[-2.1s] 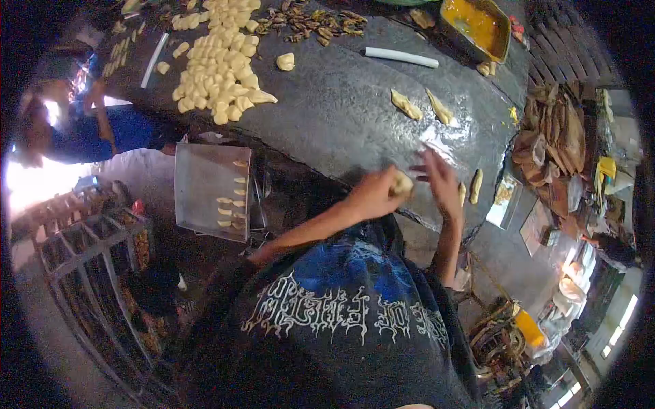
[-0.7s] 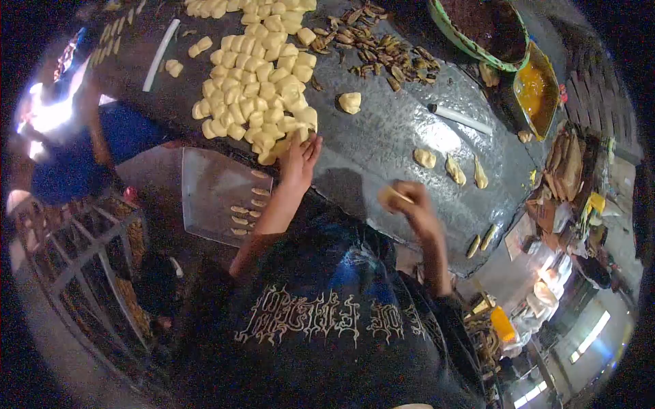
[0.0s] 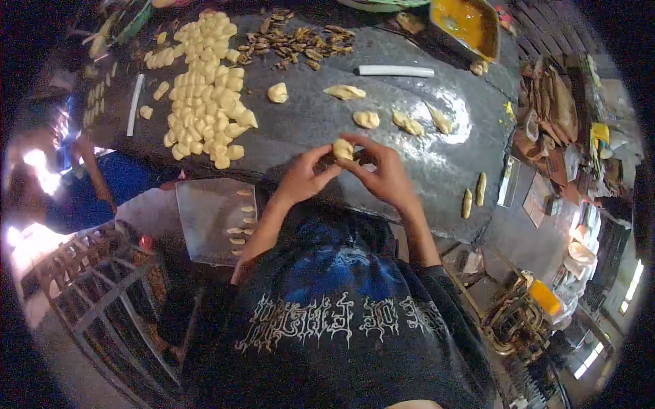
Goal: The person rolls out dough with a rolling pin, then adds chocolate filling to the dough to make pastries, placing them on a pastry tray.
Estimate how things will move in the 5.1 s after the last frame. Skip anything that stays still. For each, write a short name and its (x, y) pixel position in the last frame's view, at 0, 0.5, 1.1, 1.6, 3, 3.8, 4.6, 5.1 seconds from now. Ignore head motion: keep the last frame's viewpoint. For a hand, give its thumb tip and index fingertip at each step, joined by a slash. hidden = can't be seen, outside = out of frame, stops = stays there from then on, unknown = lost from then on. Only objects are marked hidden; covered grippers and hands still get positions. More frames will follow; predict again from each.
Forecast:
oval dough piece: hidden hidden (249, 121) (376, 170) hidden outside outside outside
round dough ball: (343, 149) (464, 106) stops
small dough lump: hidden hidden hidden (280, 56) (329, 99) stops
left hand: (341, 166)/(341, 151) (290, 181)/(288, 173) (243, 150)/(233, 142) (275, 54)/(274, 53) (495, 252)/(489, 232) (324, 45)/(305, 11) (272, 53)/(273, 48) (278, 86)/(280, 80)
right hand: (349, 159)/(348, 138) (474, 136)/(485, 117) (262, 133)/(255, 119) (376, 171)/(381, 161) (428, 203)/(428, 196) outside outside outside

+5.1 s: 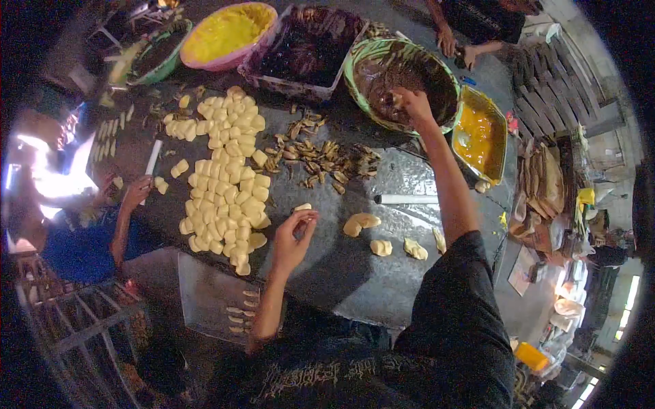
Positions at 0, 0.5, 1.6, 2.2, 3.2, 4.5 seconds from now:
oval dough piece: (399, 99) (418, 259) (269, 194) (297, 191) (443, 370) (378, 287)
creased dough lump: (381, 247) (381, 247) (381, 247) (381, 247) hidden (416, 244)
small dough lump: (352, 228) (352, 228) (352, 228) (352, 228) hidden (348, 212)
brown banana slice: hidden hidden (312, 156) (287, 199) hidden hidden
left hand: (312, 221)/(314, 213) (401, 269)/(412, 261) (248, 200)/(259, 183) (269, 210)/(293, 182) (438, 377)/(442, 360) (355, 215)/(356, 206)
right hand: (391, 95)/(388, 91) (443, 273)/(415, 272) (309, 156)/(312, 148) (311, 212)/(304, 194) (452, 384)/(460, 375) (404, 243)/(405, 230)

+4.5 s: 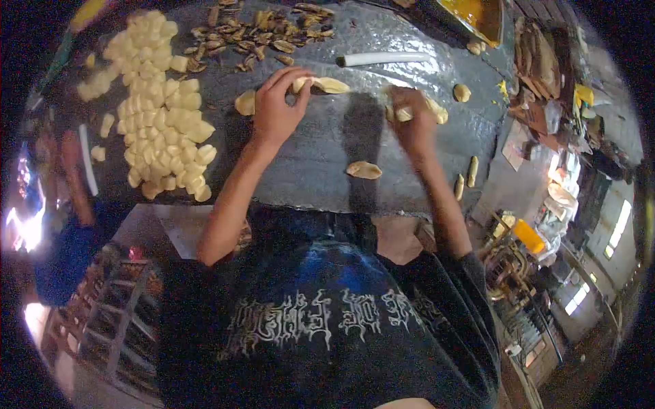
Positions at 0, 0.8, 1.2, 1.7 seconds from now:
white rolling pin: (386, 59) (365, 153) (365, 175) (359, 146)
creased dough lump: (402, 112) (412, 133) (412, 133) hidden
small dough lump: (302, 85) (295, 98) stops
left hand: (310, 87)/(310, 75) (338, 196)/(324, 180) (360, 178)/(356, 155) (348, 122)/(344, 96)
right hand: (386, 113)/(385, 96) (401, 162)/(398, 149) (381, 186)/(377, 168) (373, 124)/(381, 97)

